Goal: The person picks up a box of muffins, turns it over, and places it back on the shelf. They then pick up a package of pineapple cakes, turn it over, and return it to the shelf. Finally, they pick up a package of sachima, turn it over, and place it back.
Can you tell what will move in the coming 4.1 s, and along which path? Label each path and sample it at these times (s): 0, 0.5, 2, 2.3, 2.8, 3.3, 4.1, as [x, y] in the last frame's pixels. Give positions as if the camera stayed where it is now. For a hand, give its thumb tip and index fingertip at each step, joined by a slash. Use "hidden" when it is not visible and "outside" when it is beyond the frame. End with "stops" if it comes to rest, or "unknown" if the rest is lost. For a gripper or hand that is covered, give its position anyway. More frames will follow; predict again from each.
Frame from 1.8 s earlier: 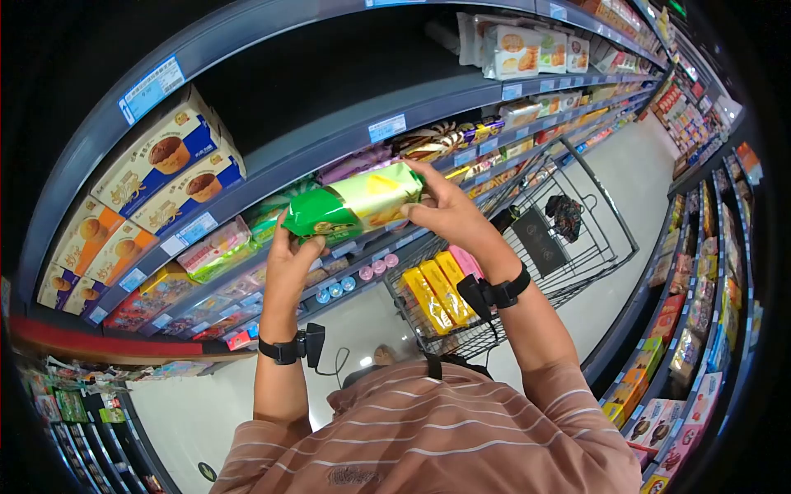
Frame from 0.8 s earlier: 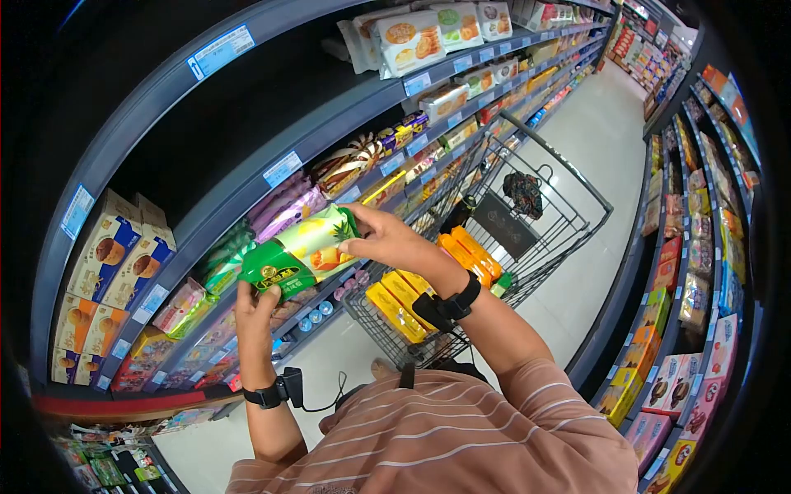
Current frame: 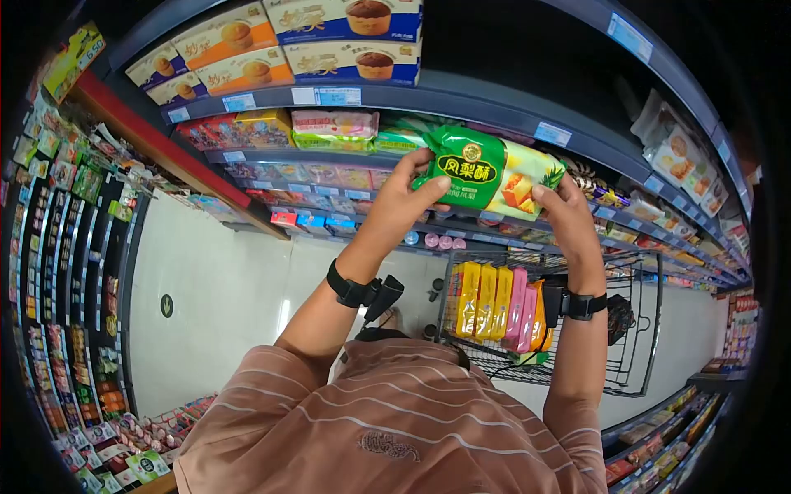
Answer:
green pineapple cake package: [491, 173] [481, 139] [485, 69] stops
left hand: [444, 177]/[436, 154] [402, 156]/[403, 140] [373, 211]/[378, 202] [381, 218]/[387, 208] [442, 251]/[441, 247] [506, 286]/[500, 286] [509, 299]/[497, 300]
right hand: [537, 187]/[532, 167] [529, 152]/[522, 136] [529, 78]/[532, 78] [529, 85]/[531, 82] [627, 217]/[620, 209] [606, 316]/[600, 322] [531, 350]/[531, 353]

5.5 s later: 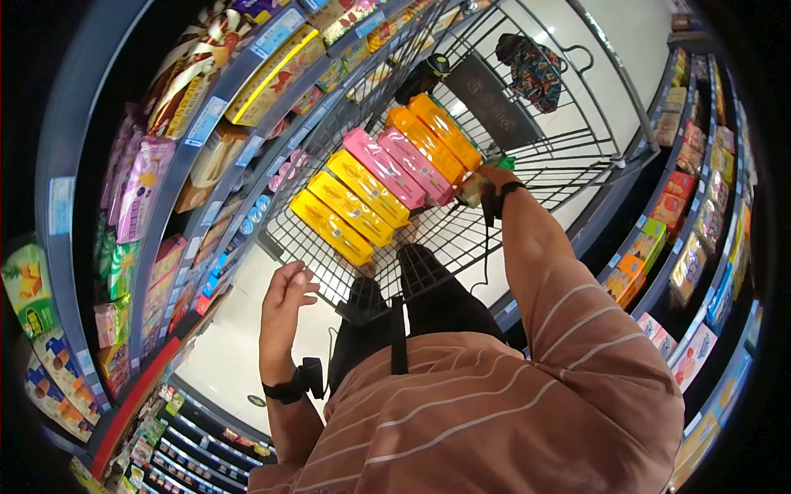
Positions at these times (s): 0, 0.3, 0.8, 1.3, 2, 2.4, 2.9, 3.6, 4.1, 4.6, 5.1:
green pineapple cake package: [484, 180] [487, 166] [292, 307] [199, 446] [165, 428] [178, 419] [175, 418] [184, 431] [186, 459] [179, 354] [157, 416]
left hand: [298, 275]/[303, 265] [268, 300]/[274, 284] [198, 345]/[204, 306] [153, 430]/[142, 363] [137, 410]/[147, 377] [138, 421]/[163, 384] [178, 440]/[149, 400] [215, 463]/[166, 430] [221, 473]/[163, 437] [168, 444]/[145, 397] [142, 392]/[151, 365]
right hand: [477, 169]/[483, 178] [484, 155]/[488, 166] [328, 286]/[330, 223] [187, 432]/[176, 373] [172, 413]/[157, 364] [188, 365]/[182, 347] [200, 353]/[186, 326] [209, 355]/[186, 333] [188, 382]/[165, 372] [200, 326]/[188, 309] [166, 421]/[146, 381]

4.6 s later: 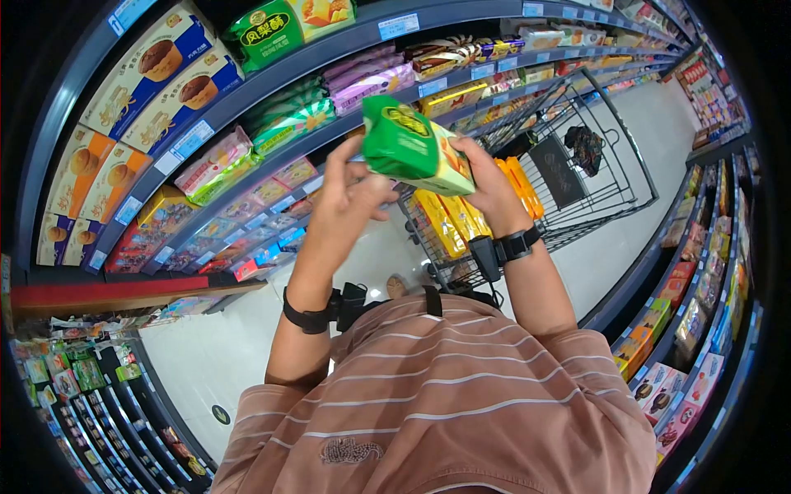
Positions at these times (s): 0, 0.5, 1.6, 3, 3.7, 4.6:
green pineapple cake package: [418, 147] [380, 153] [364, 162] [315, 201] [311, 211] [327, 202]
left hand: [381, 171]/[365, 142] [316, 164]/[342, 158] [311, 171]/[345, 167] [275, 179]/[312, 153] [272, 183]/[319, 154] [286, 170]/[341, 146]
right hand: [452, 139]/[431, 137] [447, 130]/[421, 117] [396, 143]/[385, 128] [389, 245]/[352, 202] [380, 239]/[365, 193] [403, 225]/[391, 194]

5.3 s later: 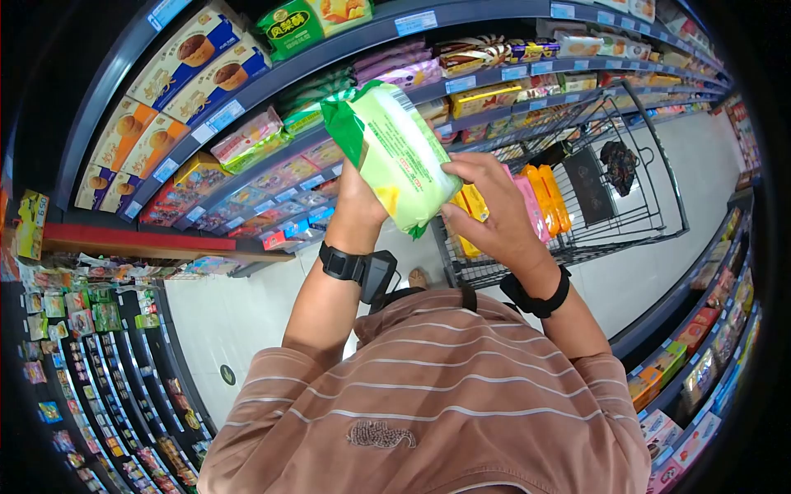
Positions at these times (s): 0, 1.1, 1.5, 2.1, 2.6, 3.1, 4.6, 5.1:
green pineapple cake package: [393, 157] [506, 171] [485, 154] [466, 149] [482, 143] [482, 151] [497, 156] [499, 154]
left hand: [360, 118]/[412, 113] [478, 126]/[519, 125] [466, 108]/[499, 115] [448, 104]/[476, 111] [436, 94]/[484, 111] [460, 115]/[484, 123] [473, 112]/[498, 126] [474, 113]/[500, 124]
right hand: [451, 209]/[451, 167] [553, 193]/[549, 179] [528, 170]/[523, 171] [504, 162]/[500, 164] [510, 160]/[505, 164] [511, 175]/[502, 174] [521, 193]/[516, 188] [526, 191]/[520, 185]

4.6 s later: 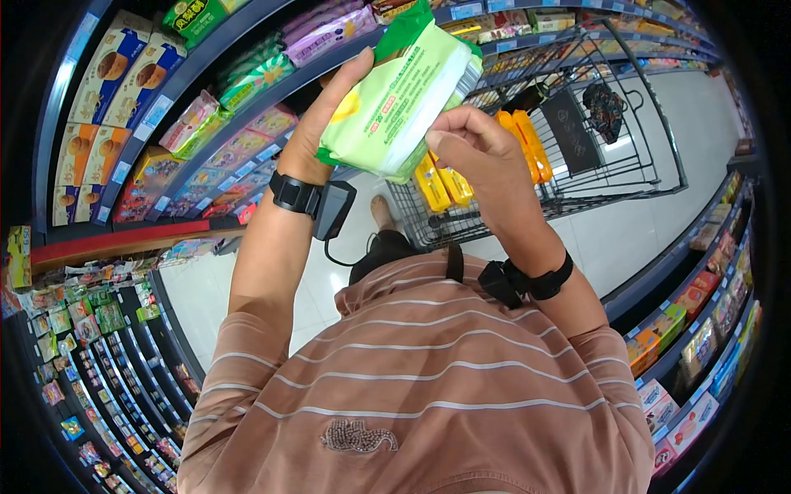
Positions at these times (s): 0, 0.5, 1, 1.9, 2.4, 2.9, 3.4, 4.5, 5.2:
green pineapple cake package: [400, 98] [402, 95] [365, 77] [376, 97] [370, 98] [360, 90] [361, 92] [358, 115] [342, 127]
left hand: [363, 52]/[409, 62] [363, 52]/[410, 59] [308, 46]/[385, 32] [306, 55]/[390, 45] [306, 57]/[387, 39] [298, 56]/[378, 30] [297, 57]/[376, 31] [298, 91]/[346, 56] [332, 123]/[349, 86]
right hand: [433, 139]/[429, 133] [440, 135]/[435, 129] [419, 165]/[414, 118] [427, 204]/[408, 156] [407, 204]/[369, 148] [392, 220]/[353, 161] [385, 224]/[338, 177] [371, 183]/[353, 132] [343, 154]/[329, 123]

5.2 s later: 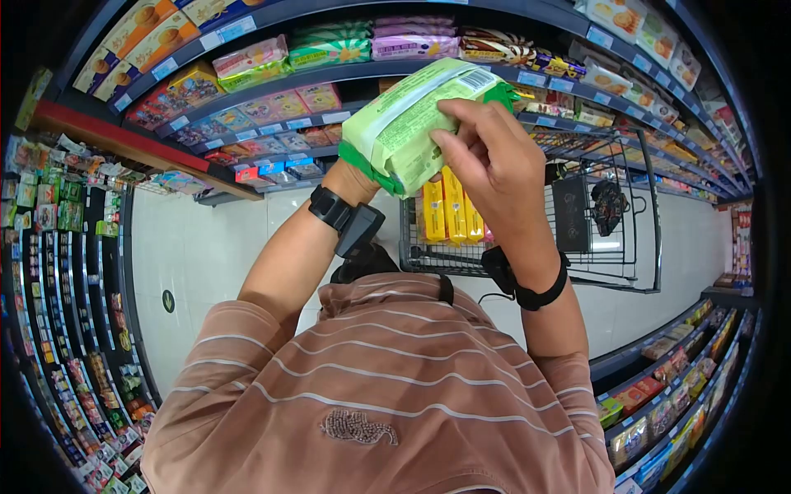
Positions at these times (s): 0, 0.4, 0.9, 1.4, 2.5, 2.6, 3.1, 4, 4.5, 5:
green pineapple cake package: [421, 123] [411, 124] [363, 52] outside outside outside outside outside outside hidden
left hand: [422, 115]/[440, 95] [398, 107]/[442, 91] [337, 24]/[382, 15] outside unknown
right hand: [440, 141]/[447, 112] [429, 139]/[437, 110] [374, 137]/[373, 34] outside outside outside outside [534, 155]/[527, 156] [432, 216]/[442, 216] [425, 218]/[441, 216]

